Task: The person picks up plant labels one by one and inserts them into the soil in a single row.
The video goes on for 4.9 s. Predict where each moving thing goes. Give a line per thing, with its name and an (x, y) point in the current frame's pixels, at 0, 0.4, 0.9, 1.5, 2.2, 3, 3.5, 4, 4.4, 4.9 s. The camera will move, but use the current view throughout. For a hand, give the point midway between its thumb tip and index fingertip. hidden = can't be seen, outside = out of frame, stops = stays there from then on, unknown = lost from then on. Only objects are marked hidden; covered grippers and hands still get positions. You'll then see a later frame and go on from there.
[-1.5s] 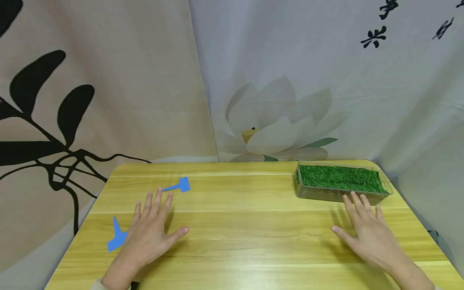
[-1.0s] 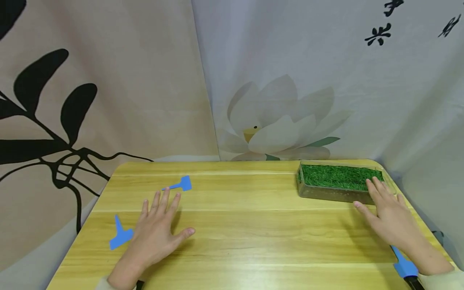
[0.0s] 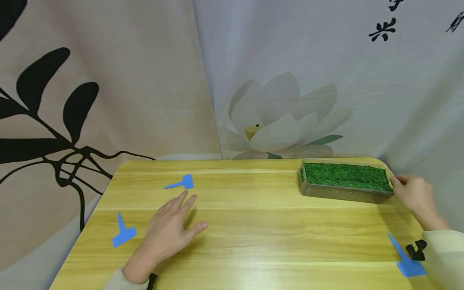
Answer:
clear planter tray with green turf: (347, 180) (346, 180) (342, 182) (336, 184) (325, 187) (321, 191) (313, 193) (306, 197) (300, 200) (293, 202)
left hand: (198, 209) (202, 208) (218, 204) (241, 197) (271, 185) (270, 185) (261, 188) (254, 194) (249, 198) (241, 201)
right hand: (390, 177) (390, 178) (386, 181) (377, 182) (365, 184) (361, 187) (352, 189) (346, 192) (340, 195) (334, 197)

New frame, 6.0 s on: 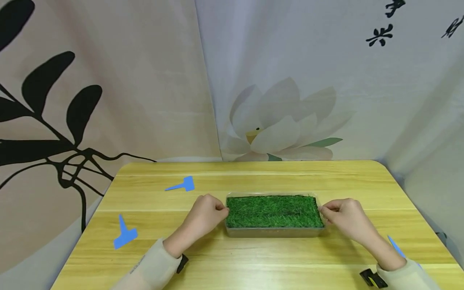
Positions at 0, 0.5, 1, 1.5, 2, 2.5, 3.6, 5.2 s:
clear planter tray with green turf: (274, 214) (268, 219) (263, 225) stops
left hand: (219, 214) (211, 218) (206, 225) (204, 228) (203, 228) (204, 229) stops
right hand: (315, 210) (310, 216) (307, 221) (305, 224) (305, 223) (305, 224) (319, 208) unknown

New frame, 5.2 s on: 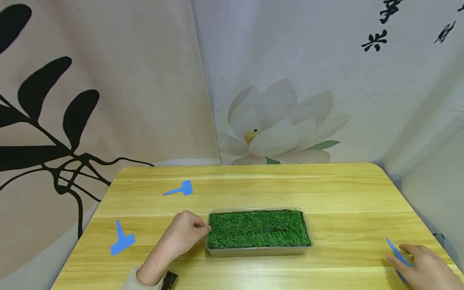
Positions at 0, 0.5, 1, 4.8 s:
blue T-shaped plant label: (404, 261) (399, 257) (395, 255) (385, 219)

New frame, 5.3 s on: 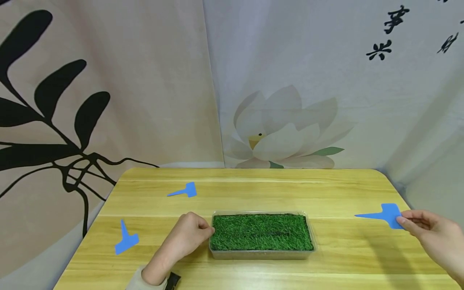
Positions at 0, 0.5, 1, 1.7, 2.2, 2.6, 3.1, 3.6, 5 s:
blue T-shaped plant label: (386, 216) (376, 208) (363, 204) (345, 205) (326, 208) (317, 209) (311, 213) (305, 218) (300, 224)
right hand: (397, 214) (385, 211) (372, 206) (354, 206) (334, 208) (325, 210) (319, 213) (311, 218) (304, 222)

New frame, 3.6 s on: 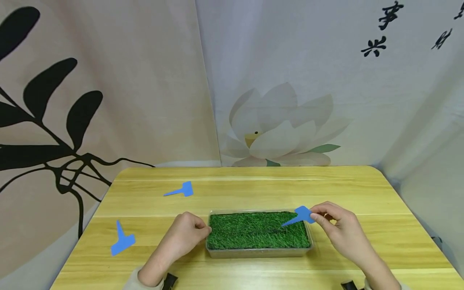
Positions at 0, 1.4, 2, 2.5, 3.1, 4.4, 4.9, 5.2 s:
blue T-shaped plant label: (302, 216) (296, 221) (295, 222) (291, 222) (286, 225) stops
right hand: (308, 215) (301, 220) (298, 220) (293, 221) (287, 223) (291, 215) (303, 217) (303, 224)

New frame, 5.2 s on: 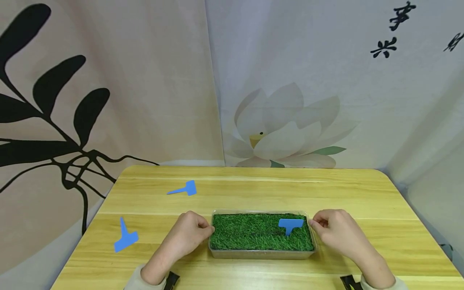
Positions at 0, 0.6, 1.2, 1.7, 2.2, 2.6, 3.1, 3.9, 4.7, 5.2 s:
blue T-shaped plant label: (188, 188) (188, 188) (188, 188) (188, 188) (188, 188) (188, 188) (188, 188) (192, 190) (182, 198) (183, 199)
left hand: (206, 235) (206, 235) (206, 235) (207, 234) (205, 196) (202, 185) (197, 185) (192, 190) (181, 194) (179, 197)

